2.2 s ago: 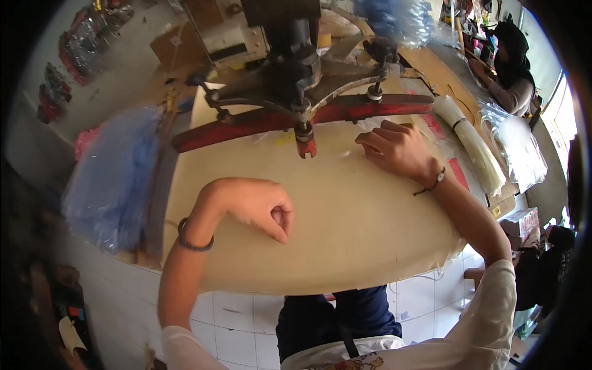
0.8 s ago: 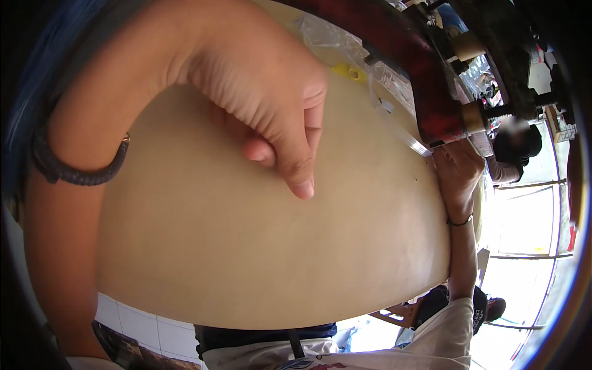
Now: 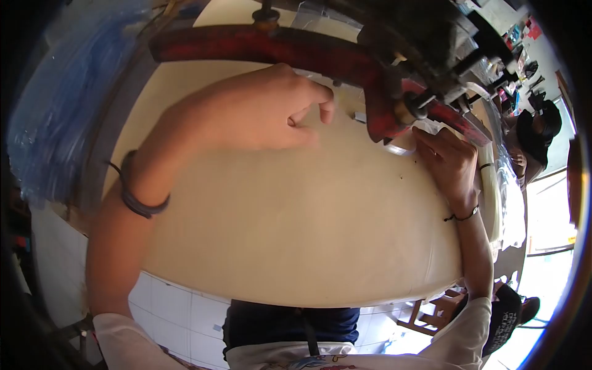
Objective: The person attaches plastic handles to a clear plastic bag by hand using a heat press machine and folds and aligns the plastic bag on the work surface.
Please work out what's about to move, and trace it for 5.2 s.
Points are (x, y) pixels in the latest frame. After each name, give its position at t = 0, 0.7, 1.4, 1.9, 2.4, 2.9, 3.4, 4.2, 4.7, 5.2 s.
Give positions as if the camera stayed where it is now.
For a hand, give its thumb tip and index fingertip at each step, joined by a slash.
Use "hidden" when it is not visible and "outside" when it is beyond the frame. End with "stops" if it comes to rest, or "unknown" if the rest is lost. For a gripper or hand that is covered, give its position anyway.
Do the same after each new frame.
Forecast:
clear plastic bag: (347, 97) (342, 100) (340, 98) (337, 101) (336, 124) (334, 236) (271, 221) (280, 267) (347, 290) (400, 249)
clear plastic handle strip: (398, 150) (388, 161) (388, 159) (385, 154) (373, 172) (396, 226) (408, 217) (421, 264) (431, 272) (460, 250)
left hand: (304, 133)/(311, 119) (315, 101)/(326, 91) (308, 100)/(318, 89) (300, 106)/(311, 102) (308, 195)/(314, 203) (365, 331)/(378, 328) (290, 319)/(303, 293) (357, 354)/(359, 345) (406, 226)/(430, 214) (407, 202)/(429, 192)
right hand: (421, 139)/(418, 130) (419, 146)/(415, 133) (421, 148)/(416, 134) (421, 151)/(416, 134) (419, 156)/(414, 134) (418, 194)/(418, 166) (418, 187)/(419, 146) (403, 224)/(394, 201) (424, 241)/(422, 232) (441, 237)/(433, 222)

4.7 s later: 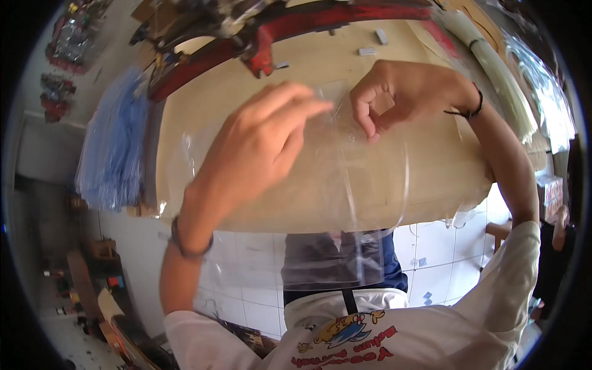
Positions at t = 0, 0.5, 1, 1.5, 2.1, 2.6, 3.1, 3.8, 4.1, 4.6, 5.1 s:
clear plastic bag: (291, 199) (336, 152) (338, 149) (342, 149) (341, 147) (340, 144) (339, 146) (341, 150) (341, 145) stops
clear plastic handle strip: (406, 176) (440, 141) (437, 139) (436, 142) (436, 139) (435, 133) (434, 134) (438, 149) (438, 144) (438, 140) (439, 137)
left hand: (305, 124)/(321, 105) (351, 109)/(369, 90) (348, 113)/(374, 102) (342, 118)/(372, 114) (343, 126)/(370, 120) (341, 124)/(368, 118) (350, 127)/(374, 125) (336, 118)/(364, 113) (336, 116)/(363, 113) (337, 127)/(363, 120) (339, 128)/(366, 124)
right hand: (375, 139)/(370, 131) (402, 130)/(396, 120) (396, 129)/(384, 130) (398, 121)/(383, 124) (400, 120)/(382, 125) (399, 122)/(379, 135) (398, 123)/(376, 134) (388, 126)/(385, 137) (389, 129)/(383, 137) (387, 127)/(388, 136) (390, 134)/(392, 137)

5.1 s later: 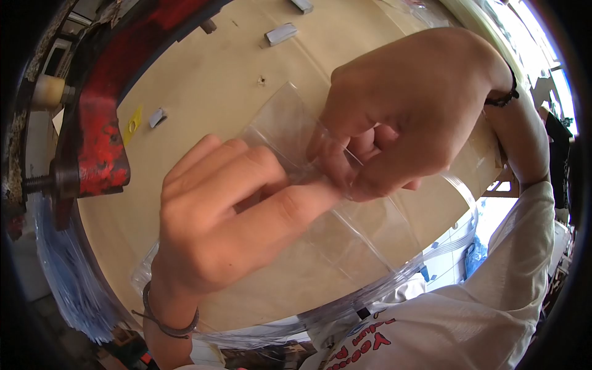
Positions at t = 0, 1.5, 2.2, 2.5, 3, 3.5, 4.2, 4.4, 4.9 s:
clear plastic bag: (296, 250) (293, 250) (297, 254) (296, 253) (298, 242) (292, 237) (292, 234) (290, 239) (310, 249)
clear plastic handle strip: (461, 188) (457, 175) (456, 179) (456, 174) (448, 169) (445, 173) (447, 171) (446, 169) (450, 142)
left hand: (273, 199)/(316, 187) (290, 190)/(336, 188) (293, 193)/(340, 191) (289, 195)/(332, 189) (284, 186)/(332, 159) (302, 205)/(329, 170) (299, 202)/(327, 163) (297, 200)/(326, 164) (246, 139)/(256, 121)
right hand: (369, 206)/(371, 196) (375, 161)/(362, 162) (372, 161)/(361, 160) (373, 171)/(364, 166) (389, 160)/(380, 152) (375, 149)/(368, 140) (375, 154)/(372, 144) (379, 164)/(376, 150) (371, 192)/(402, 149)

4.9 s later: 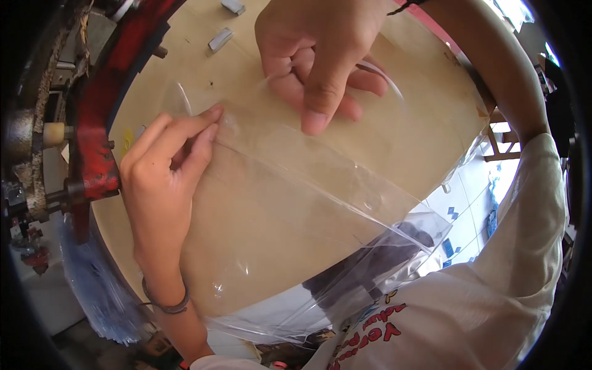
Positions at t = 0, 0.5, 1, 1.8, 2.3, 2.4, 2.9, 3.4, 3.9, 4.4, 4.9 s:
clear plastic bag: (282, 227) (275, 218) (272, 205) (248, 213) (248, 214) (248, 216) (264, 209) (278, 210) (219, 202) (222, 201) (230, 208)
clear plastic handle strip: (396, 91) (395, 96) (397, 105) (394, 94) (396, 94) (396, 96) (390, 98) (391, 120) (367, 95) (300, 69) (353, 79)
left hand: (208, 135)/(211, 118) (236, 147)/(247, 120) (294, 235)/(361, 218) (223, 173)/(244, 141) (194, 169)/(231, 132) (194, 170)/(233, 134) (223, 178)/(264, 141) (324, 238)/(370, 226) (302, 229)/(333, 200) (233, 171)/(225, 136) (218, 168)/(230, 146)
right hand: (306, 160)/(347, 112) (339, 153)/(357, 103) (345, 162)/(362, 117) (329, 157)/(364, 115) (326, 157)/(358, 114) (327, 158)/(359, 115) (351, 139)/(371, 108) (349, 145)/(372, 113) (285, 131)/(349, 110) (237, 98)/(226, 79) (250, 112)/(250, 85)

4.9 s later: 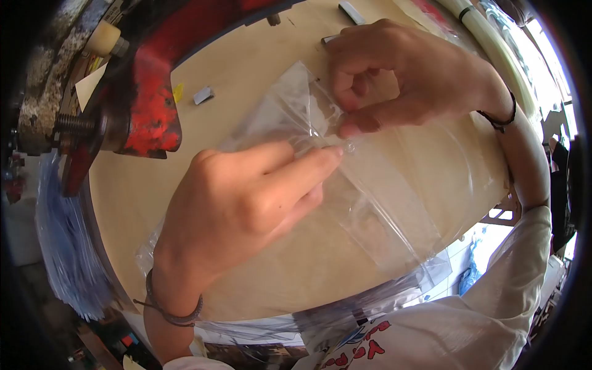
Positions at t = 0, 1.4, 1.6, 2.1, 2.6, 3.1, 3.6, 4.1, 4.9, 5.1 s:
clear plastic bag: (301, 217) (321, 226) (321, 228) (330, 229) (348, 239) (363, 237) (357, 231) (338, 228) (343, 235) (346, 235)
clear plastic handle strip: (453, 143) (461, 157) (463, 160) (468, 162) (449, 180) (428, 176) (433, 172) (463, 157) (451, 162) (451, 163)
left hand: (294, 170)/(325, 155) (284, 172)/(326, 153) (284, 171)/(324, 156) (280, 178)/(335, 151) (327, 229)/(388, 223) (362, 263)/(409, 266) (349, 251)/(403, 250) (290, 180)/(344, 154) (285, 172)/(337, 143) (285, 170)/(338, 143)
right hand: (352, 129)/(361, 104) (357, 135)/(361, 104) (357, 136)/(360, 104) (371, 136)/(376, 108) (367, 152)/(368, 117) (354, 150)/(349, 110) (349, 153)/(334, 116) (374, 126)/(374, 115) (354, 133)/(355, 110) (358, 138)/(357, 110)

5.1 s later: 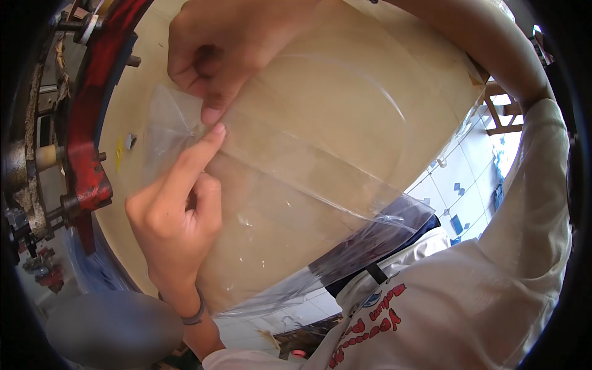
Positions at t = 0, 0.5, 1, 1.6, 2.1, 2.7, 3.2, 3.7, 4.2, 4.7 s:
clear plastic bag: (264, 213) (257, 211) (265, 204) (268, 202) (267, 203) (262, 208) (230, 209) (223, 212) (205, 210) (210, 207)
clear plastic handle strip: (372, 81) (361, 90) (383, 84) (382, 85) (373, 83) (370, 82) (365, 78) (356, 78) (359, 50) (367, 53)
left hand: (189, 174)/(217, 129) (319, 259)/(339, 209) (246, 175)/(250, 136) (221, 156)/(207, 131) (218, 153)/(204, 111) (213, 158)/(202, 112) (248, 202)/(282, 176) (210, 189)/(229, 137) (198, 187)/(205, 134) (201, 188)/(209, 136)
right hand: (217, 119)/(225, 86) (207, 127)/(219, 93) (216, 116)/(238, 81) (213, 113)/(227, 87) (213, 100)/(220, 80) (200, 97)/(213, 79) (194, 103)/(211, 82) (194, 106)/(214, 82) (190, 101)/(200, 91) (186, 115)/(195, 83)

